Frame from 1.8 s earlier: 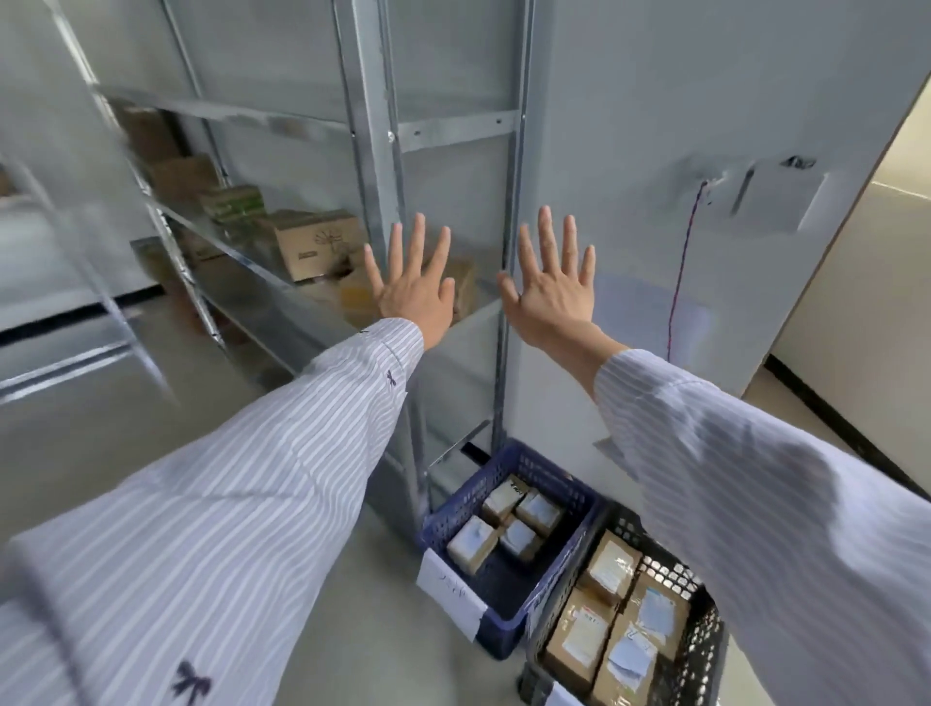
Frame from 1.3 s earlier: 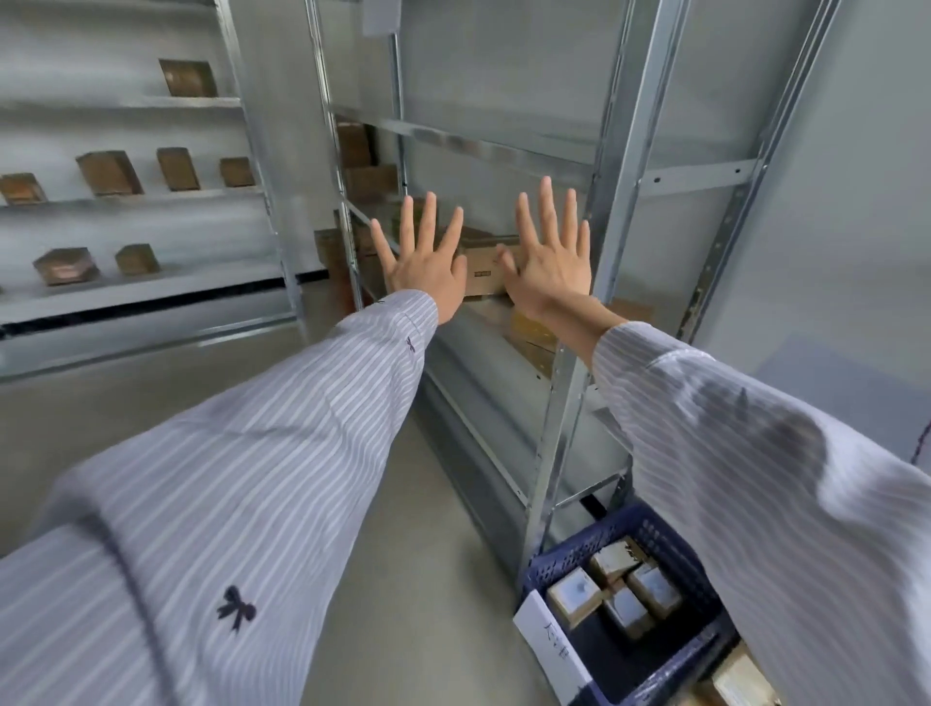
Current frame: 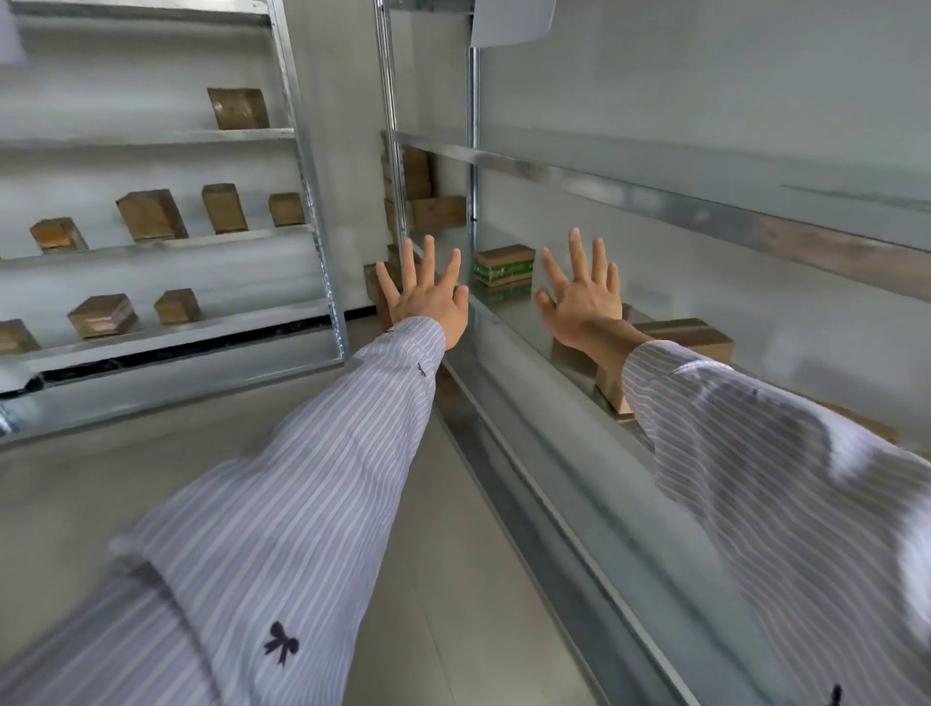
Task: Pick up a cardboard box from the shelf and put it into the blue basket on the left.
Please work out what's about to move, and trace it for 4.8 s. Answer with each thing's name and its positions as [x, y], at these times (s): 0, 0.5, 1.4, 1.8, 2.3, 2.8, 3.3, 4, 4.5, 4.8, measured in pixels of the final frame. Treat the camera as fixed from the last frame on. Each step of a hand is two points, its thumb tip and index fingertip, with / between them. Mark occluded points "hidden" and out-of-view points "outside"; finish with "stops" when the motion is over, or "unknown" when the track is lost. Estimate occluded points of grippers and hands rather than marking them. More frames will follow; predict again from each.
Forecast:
small cardboard box with green tape: [503, 266] [503, 266] [503, 266] [503, 266] [503, 266] [503, 266] [504, 265] [505, 247] stops
left hand: [460, 283]/[455, 248] [432, 241]/[427, 216] [409, 218]/[412, 200] [430, 228]/[436, 213] [461, 234]/[468, 221] [486, 248]/[497, 234] [496, 252]/[499, 242] [489, 242]/[488, 245] [489, 240]/[487, 240] [495, 237]/[492, 237]
right hand: [537, 285]/[546, 246] [483, 244]/[489, 217] [442, 219]/[457, 202] [462, 230]/[478, 216] [489, 238]/[504, 228] [499, 246]/[515, 237] [507, 256]/[527, 263] [514, 250]/[513, 251] [520, 238]/[511, 247] [511, 244]/[511, 246]

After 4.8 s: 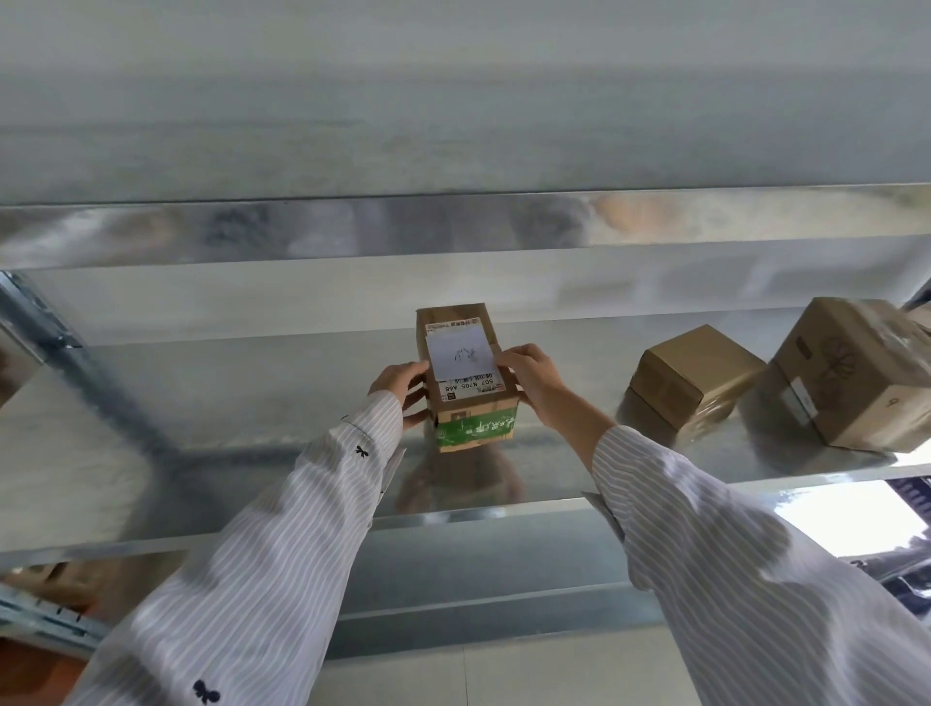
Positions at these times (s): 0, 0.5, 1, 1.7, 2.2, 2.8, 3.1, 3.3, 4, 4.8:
small cardboard box with green tape: [467, 374] [472, 377] [468, 393] [468, 419] [548, 457] [726, 527] [916, 602] outside outside outside
left hand: [434, 368]/[430, 372] [451, 406]/[436, 342] [442, 430]/[435, 369] [440, 456]/[430, 381] [517, 490]/[519, 412] [687, 553]/[701, 470] [870, 617]/[908, 541] outside outside outside
right hand: [495, 358]/[501, 362] [510, 387]/[512, 372] [502, 415]/[489, 381] [502, 450]/[503, 402] [577, 492]/[587, 448] [761, 580]/[785, 528] outside outside outside outside

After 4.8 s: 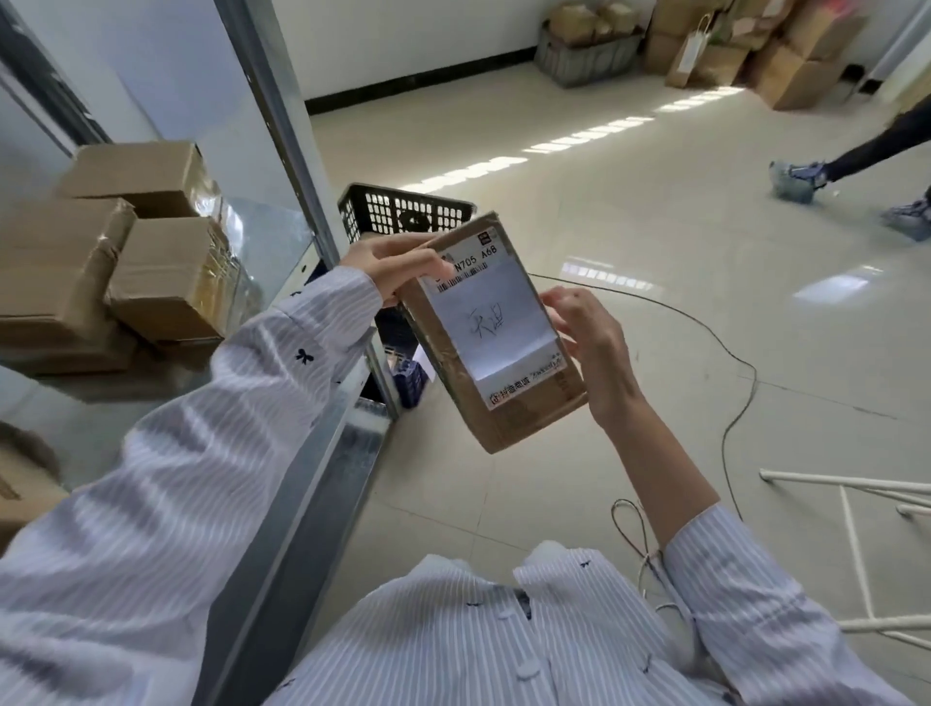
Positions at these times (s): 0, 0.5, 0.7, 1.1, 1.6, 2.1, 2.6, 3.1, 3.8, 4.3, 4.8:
small cardboard box with green tape: [492, 332] [532, 249] [571, 196] [631, 116] [578, 95] [493, 58] [442, 52] [416, 27] [365, 87] [358, 156] [350, 184]
left hand: [456, 268]/[458, 229] [509, 182]/[491, 162] [543, 162]/[498, 120] [639, 121]/[592, 67] [578, 106]/[538, 58] [492, 72]/[449, 36] [447, 64]/[401, 44] [427, 31]/[380, 24] [376, 99]/[337, 99] [368, 172]/[334, 164] [359, 198]/[331, 189]
right hand: [552, 299]/[531, 303] [570, 238]/[564, 232] [607, 189]/[602, 199] [656, 124]/[655, 132] [599, 108]/[600, 102] [513, 63]/[514, 54] [462, 55]/[460, 48] [432, 30]/[427, 22] [384, 78]/[376, 78] [374, 150]/[367, 146] [365, 179]/[358, 174]

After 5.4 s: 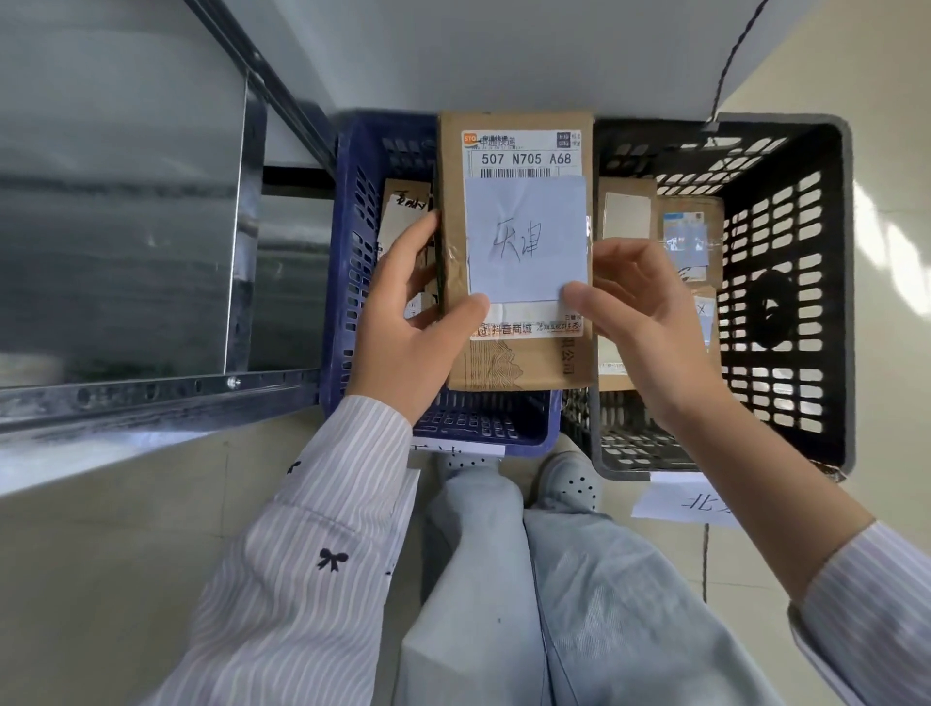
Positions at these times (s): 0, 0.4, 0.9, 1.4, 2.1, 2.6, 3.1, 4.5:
small cardboard box with green tape: [516, 250] [506, 257] [496, 267] [499, 278] [509, 286] [501, 303] [502, 305] [478, 291]
left hand: [476, 300]/[442, 210] [473, 298]/[444, 231] [463, 309]/[440, 251] [470, 317]/[447, 266] [480, 322]/[462, 275] [472, 331]/[460, 290] [476, 333]/[465, 297] [459, 310]/[443, 268]
right hand: [561, 285]/[585, 256] [540, 287]/[561, 262] [523, 302]/[539, 280] [524, 309]/[534, 296] [528, 319]/[537, 299] [512, 336]/[519, 315] [517, 335]/[513, 311] [502, 323]/[490, 273]

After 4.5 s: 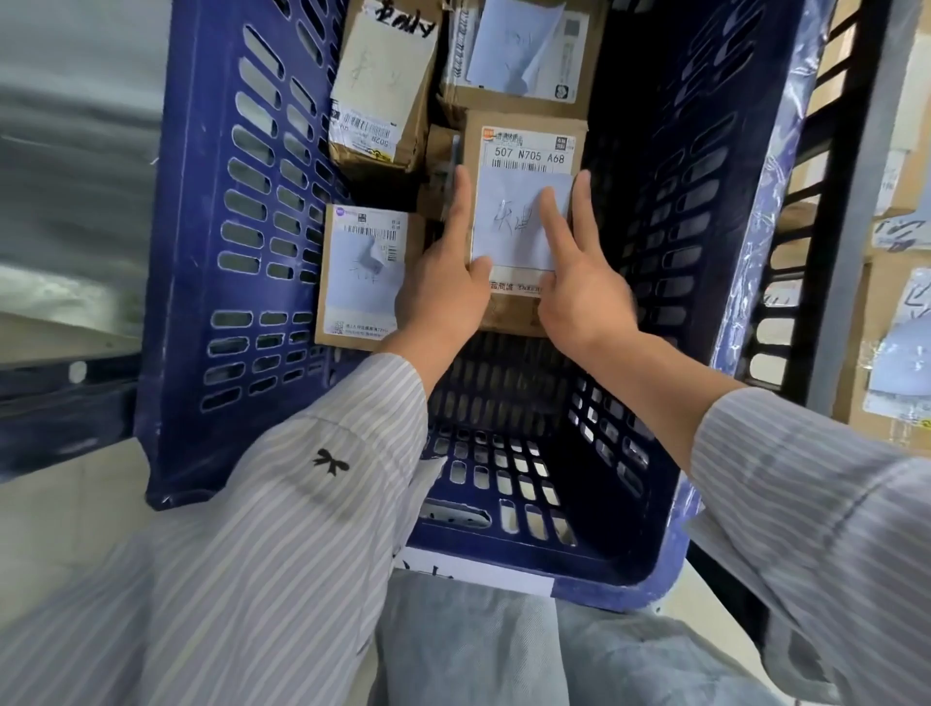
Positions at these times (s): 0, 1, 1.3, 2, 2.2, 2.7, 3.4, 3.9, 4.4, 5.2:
small cardboard box with green tape: [521, 221] [491, 405] [501, 387] [493, 379] [483, 389] [499, 401] [499, 401] hidden hidden hidden
left hand: [482, 253]/[460, 157] [492, 362]/[518, 336] [479, 388]/[496, 319] [450, 408]/[476, 363] [449, 372]/[473, 305] [333, 234]/outside unknown
right hand: [564, 290]/[555, 183] [573, 434]/[507, 434] [536, 412]/[523, 410] [523, 452]/[505, 395] [516, 397]/[537, 329] unknown

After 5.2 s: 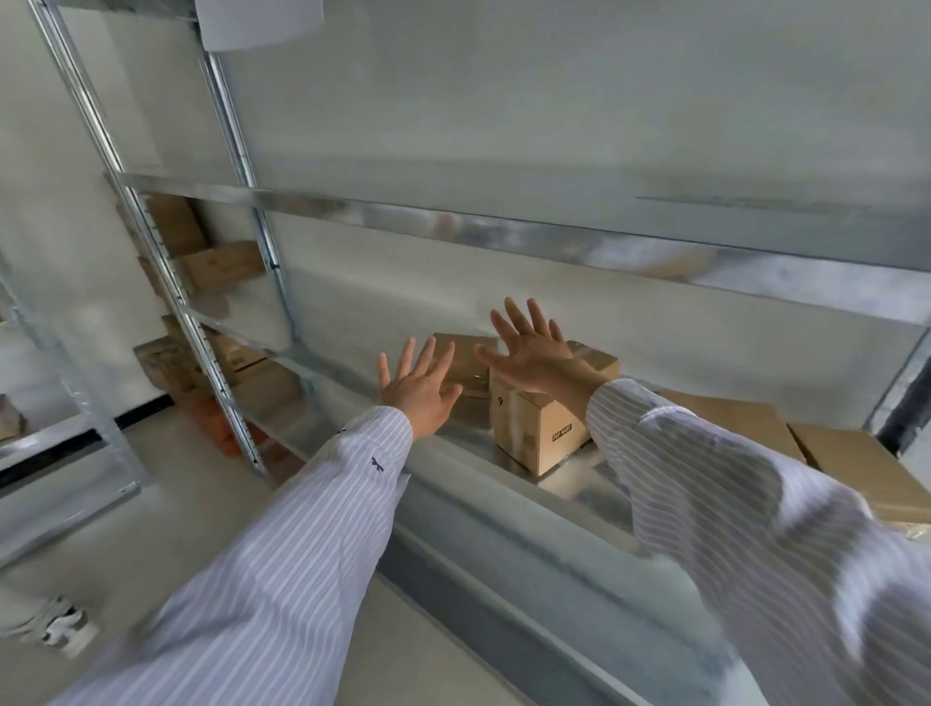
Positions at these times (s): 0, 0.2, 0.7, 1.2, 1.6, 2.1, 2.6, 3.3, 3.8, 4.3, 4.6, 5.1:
small plain cardboard box with beige label: [463, 367] [463, 367] [463, 367] [460, 364] [463, 371] [457, 368] [457, 366] [454, 358] [435, 331] [428, 338] [448, 353] [533, 431]
left hand: [458, 378]/[450, 337] [451, 346]/[445, 310] [431, 335]/[431, 309] [440, 338]/[427, 329] [434, 346]/[438, 351] [411, 337]/[422, 346] [409, 317]/[423, 339] [404, 312]/[424, 339] [380, 303]/[397, 312] [371, 331]/[383, 313] [382, 340]/[397, 320] [458, 408]/[465, 379]
right hand: [476, 347]/[492, 307] [464, 328]/[480, 295] [455, 326]/[473, 303] [470, 339]/[488, 331] [488, 333]/[497, 354] [496, 333]/[498, 365] [498, 338]/[491, 360] [481, 338]/[476, 356] [451, 349]/[453, 332] [432, 353]/[446, 332] [452, 370]/[463, 351] [536, 465]/[552, 435]

